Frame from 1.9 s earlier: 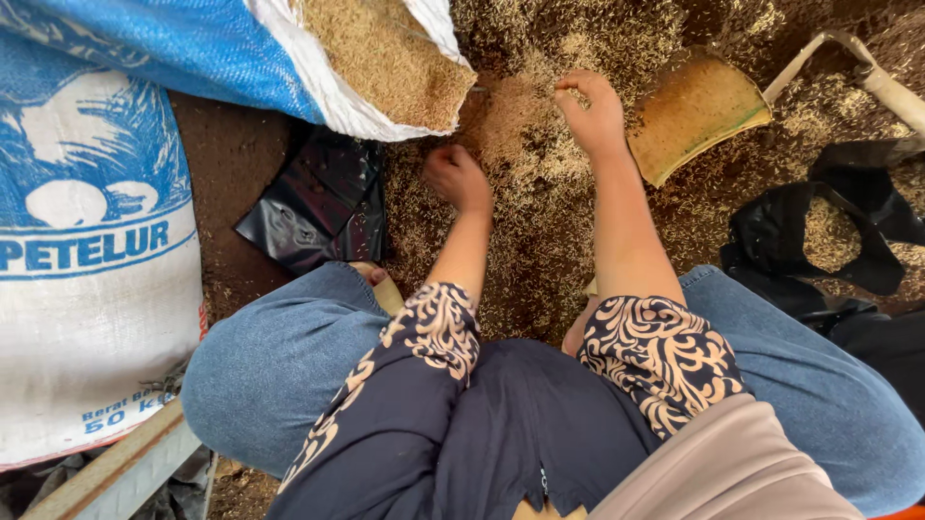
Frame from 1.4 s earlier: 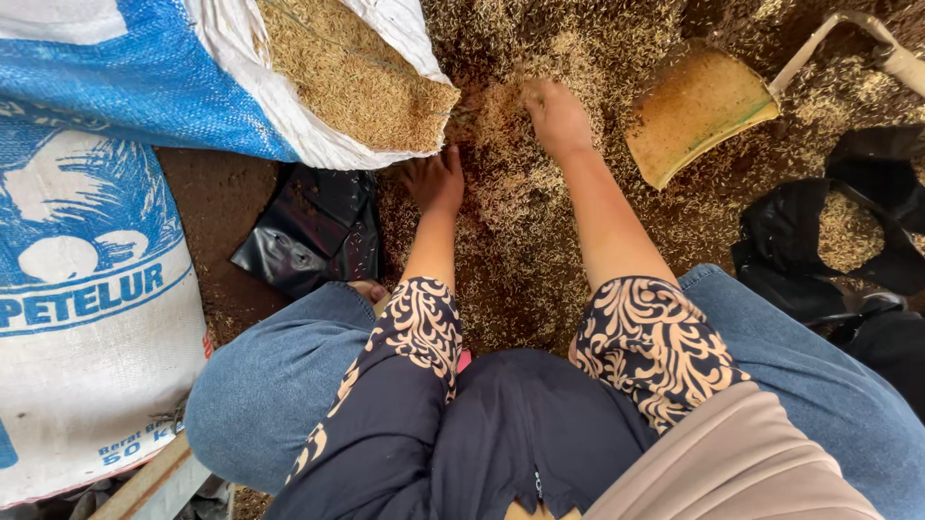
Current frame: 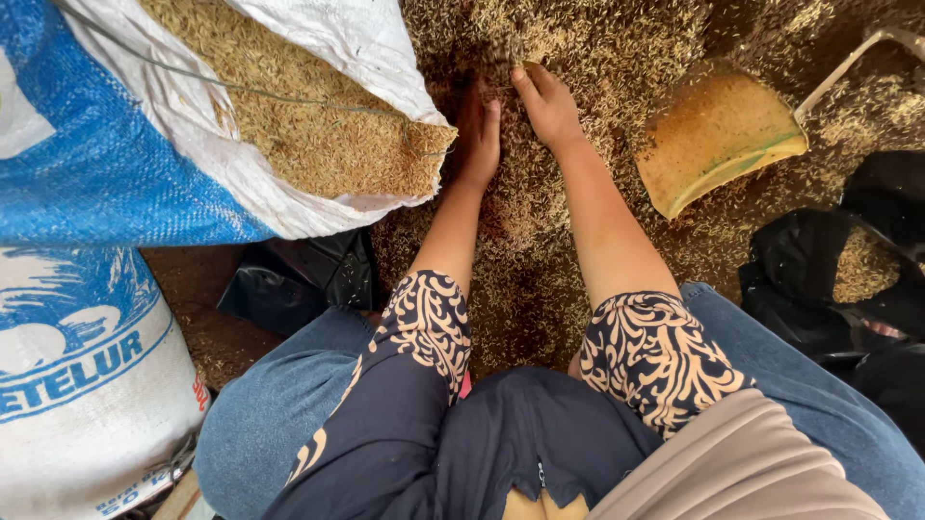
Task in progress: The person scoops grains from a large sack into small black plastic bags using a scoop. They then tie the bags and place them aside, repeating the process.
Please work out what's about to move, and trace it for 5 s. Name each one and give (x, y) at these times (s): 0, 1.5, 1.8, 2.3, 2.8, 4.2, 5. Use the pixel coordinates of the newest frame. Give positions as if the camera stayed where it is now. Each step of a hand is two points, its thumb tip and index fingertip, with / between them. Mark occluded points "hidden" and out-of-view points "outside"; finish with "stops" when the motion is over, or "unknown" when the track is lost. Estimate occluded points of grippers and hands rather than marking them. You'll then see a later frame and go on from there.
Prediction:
left hand: (493, 97)/(478, 75) (486, 207)/(454, 204) (487, 187)/(477, 156) (383, 165)/(400, 144) (372, 159)/(400, 132) (470, 158)/(438, 153) (471, 104)/(468, 93)
right hand: (515, 65)/(536, 54) (526, 203)/(560, 210) (520, 191)/(532, 155) (411, 130)/(383, 107) (401, 190)/(388, 156) (571, 130)/(593, 134) (556, 78)/(575, 75)

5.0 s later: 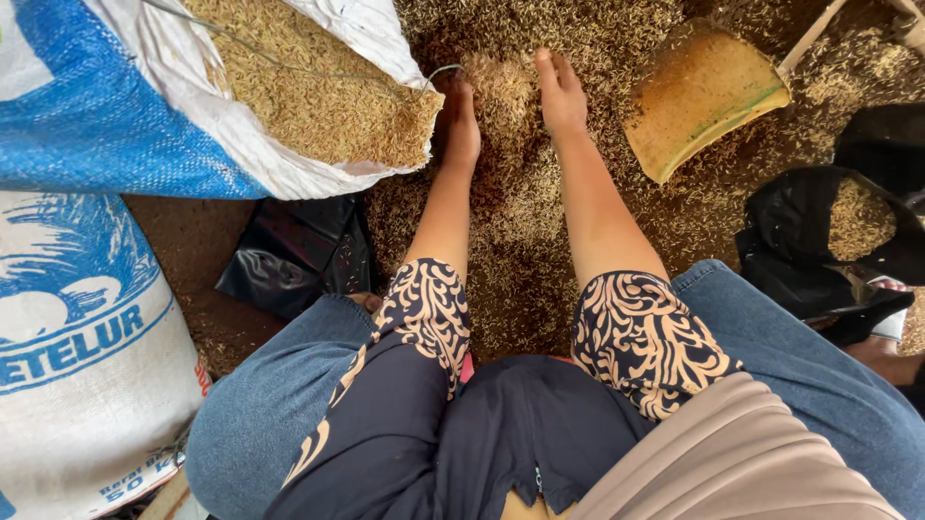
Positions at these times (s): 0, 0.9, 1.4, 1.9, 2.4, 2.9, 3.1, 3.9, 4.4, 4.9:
small black plastic bag: (286, 257) (286, 257) (286, 257) (286, 257) (286, 257) (275, 252) (277, 250) (387, 259) (394, 302) (385, 316)
small black plastic bag: hidden hidden hidden hidden hidden hidden hidden (410, 197) (417, 222) (412, 231)
left hand: (459, 85)/(456, 78) (475, 127)/(477, 112) (474, 180)/(453, 188) (461, 215)/(455, 217) (469, 163)/(466, 150) (354, 196)/(328, 182) (342, 188)/(329, 181) (422, 191)/(428, 188) (422, 207)/(428, 200) (425, 207)/(415, 201)
right hand: (542, 52)/(560, 53) (561, 105)/(567, 113) (534, 177)/(554, 183) (523, 225)/(530, 222) (514, 159)/(523, 132) (501, 136)/(493, 128) (498, 133)/(489, 127) (428, 220)/(424, 213) (428, 221)/(420, 213) (417, 231)/(409, 217)

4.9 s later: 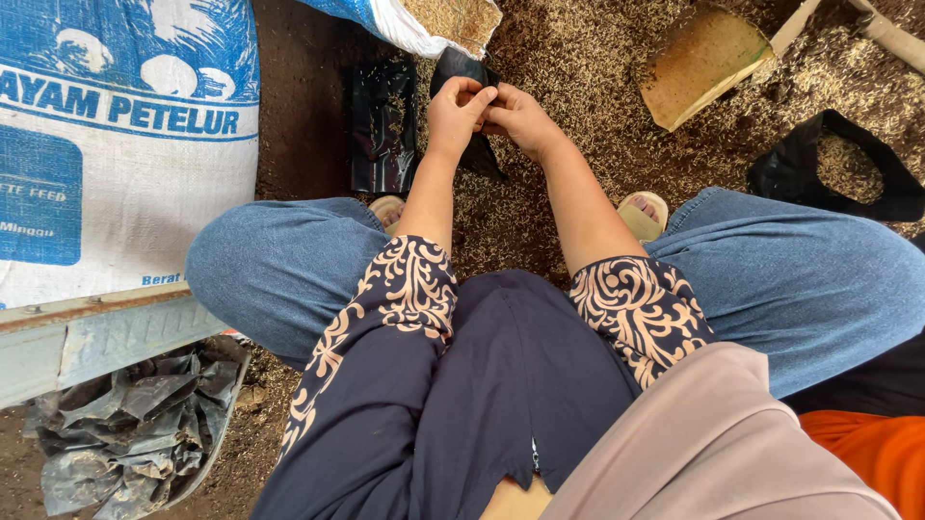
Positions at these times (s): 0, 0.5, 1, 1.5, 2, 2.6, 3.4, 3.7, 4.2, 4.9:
small black plastic bag: (464, 110) (465, 109) (468, 110) (471, 97) (474, 79) (508, 83) (477, 70) (479, 80) (428, 40) (504, 97)
small black plastic bag: (476, 113) (477, 112) (480, 113) (493, 103) (497, 81) (584, 73) (523, 104) (515, 116) (513, 122) (387, 119)
left hand: (491, 89)/(482, 91) (490, 85)/(480, 87) (490, 82)/(477, 84) (480, 75)/(487, 76) (450, 65)/(470, 70) (481, 53)/(495, 77) (462, 52)/(476, 59) (464, 55)/(478, 69) (389, 26)/(394, 18) (492, 55)/(495, 52)
right hand: (481, 108)/(476, 100) (482, 111)/(473, 96) (495, 90)/(479, 90) (507, 74)/(499, 80) (493, 68)/(493, 66) (635, 50)/(623, 60) (519, 92)/(518, 70) (525, 98)/(519, 76) (534, 89)/(534, 93) (531, 51)/(541, 30)

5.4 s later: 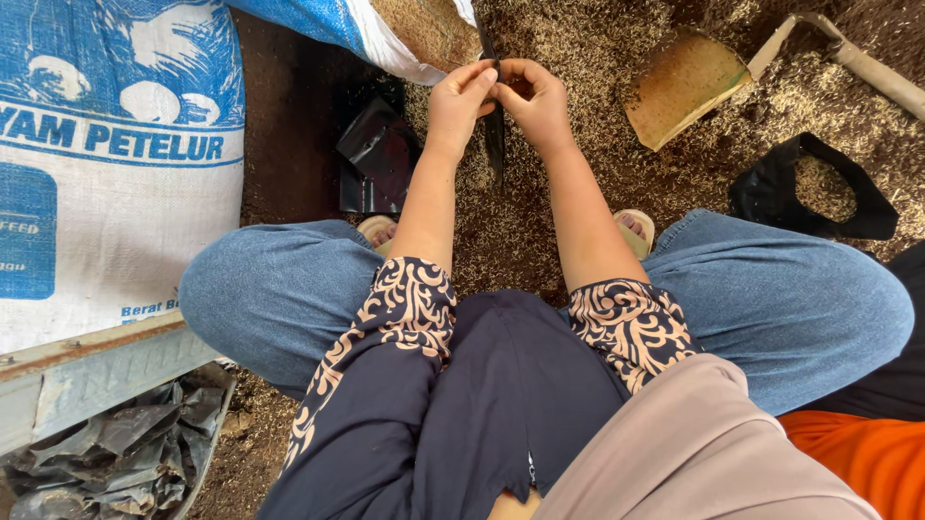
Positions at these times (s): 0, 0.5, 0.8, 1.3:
left hand: (488, 72)/(492, 64) (500, 79)/(496, 76) (500, 80)/(496, 74) (509, 87)/(499, 76)
right hand: (493, 87)/(498, 69) (501, 86)/(506, 90) (508, 79)/(504, 84) (513, 69)/(513, 75)

